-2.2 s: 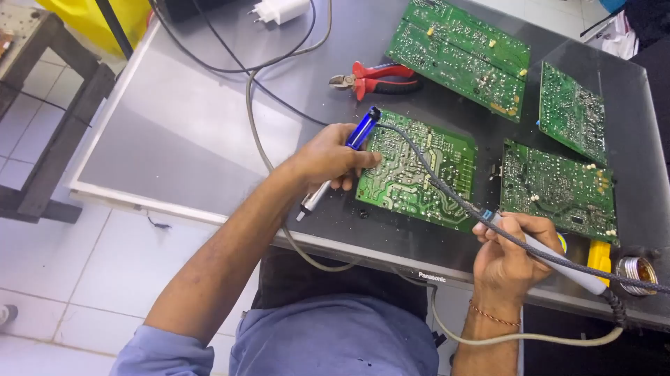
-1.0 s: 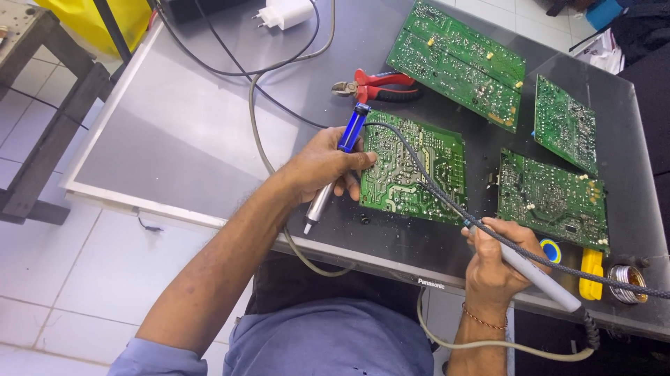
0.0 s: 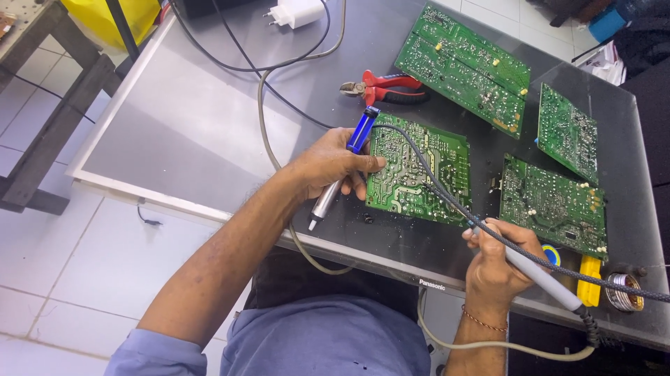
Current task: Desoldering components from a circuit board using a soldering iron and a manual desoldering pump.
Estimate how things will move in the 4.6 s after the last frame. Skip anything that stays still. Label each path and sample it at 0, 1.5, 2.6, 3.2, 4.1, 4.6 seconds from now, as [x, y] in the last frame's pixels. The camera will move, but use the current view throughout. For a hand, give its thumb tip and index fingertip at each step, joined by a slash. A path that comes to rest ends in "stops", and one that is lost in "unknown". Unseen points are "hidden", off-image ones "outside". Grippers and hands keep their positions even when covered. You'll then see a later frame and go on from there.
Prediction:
grey soldering iron: [507, 252] [506, 252] [507, 253] [507, 253] [525, 229] [522, 235]
right hand: [489, 227]/[492, 223] [488, 228]/[491, 224] [489, 233]/[493, 227] [489, 231]/[492, 225] [505, 208]/[503, 205] [499, 213]/[501, 212]

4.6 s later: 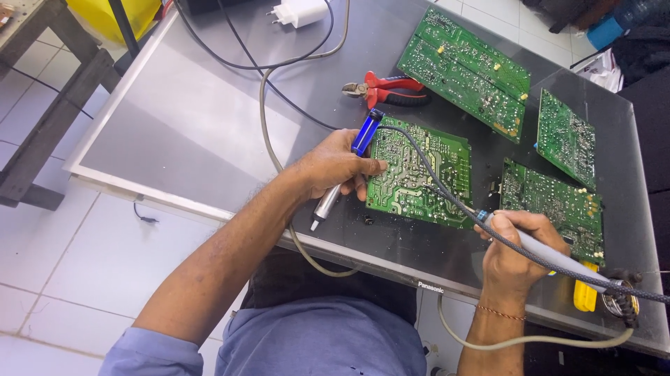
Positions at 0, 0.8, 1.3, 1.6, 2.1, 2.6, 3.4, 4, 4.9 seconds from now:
grey soldering iron: [521, 239] [519, 238] [520, 236] [519, 237] [519, 237] [519, 236] [528, 194] [528, 197] [521, 234]
right hand: [498, 217]/[501, 216] [496, 217]/[498, 214] [499, 213]/[498, 211] [498, 217]/[498, 213] [498, 216]/[497, 214] [499, 214]/[498, 213] [506, 186]/[502, 186] [507, 188]/[504, 190] [502, 216]/[500, 214]

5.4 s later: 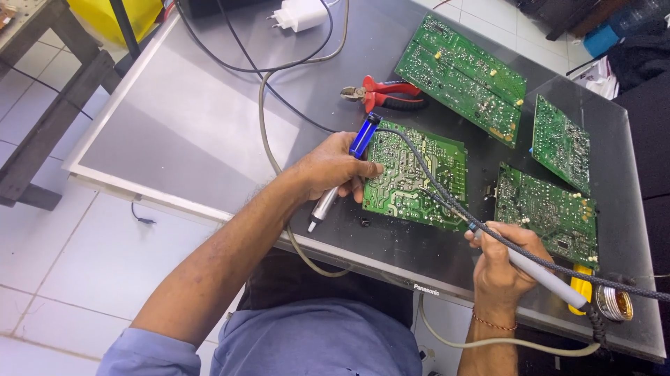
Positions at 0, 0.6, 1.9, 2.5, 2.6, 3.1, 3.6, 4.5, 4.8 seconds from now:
right hand: [489, 234]/[492, 227] [478, 236]/[477, 234] [482, 236]/[482, 232] [485, 232]/[486, 228] [487, 230]/[489, 225] [488, 226]/[490, 226] [491, 228]/[494, 226] [488, 229]/[490, 225] [486, 231]/[488, 225]

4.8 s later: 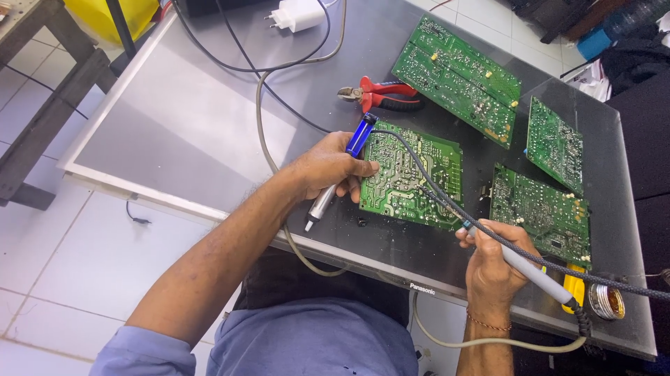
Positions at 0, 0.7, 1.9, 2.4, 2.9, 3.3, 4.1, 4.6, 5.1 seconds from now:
grey soldering iron: [498, 249] [507, 250] [490, 253] [500, 249] [506, 240] [508, 239] [509, 237] [506, 239] [503, 241]
right hand: [481, 230]/[483, 224] [483, 224]/[485, 228] [471, 225]/[473, 230] [479, 225]/[481, 220] [481, 218]/[484, 221] [483, 216]/[485, 219] [488, 213]/[488, 221] [482, 216]/[485, 219] [480, 221]/[484, 221]

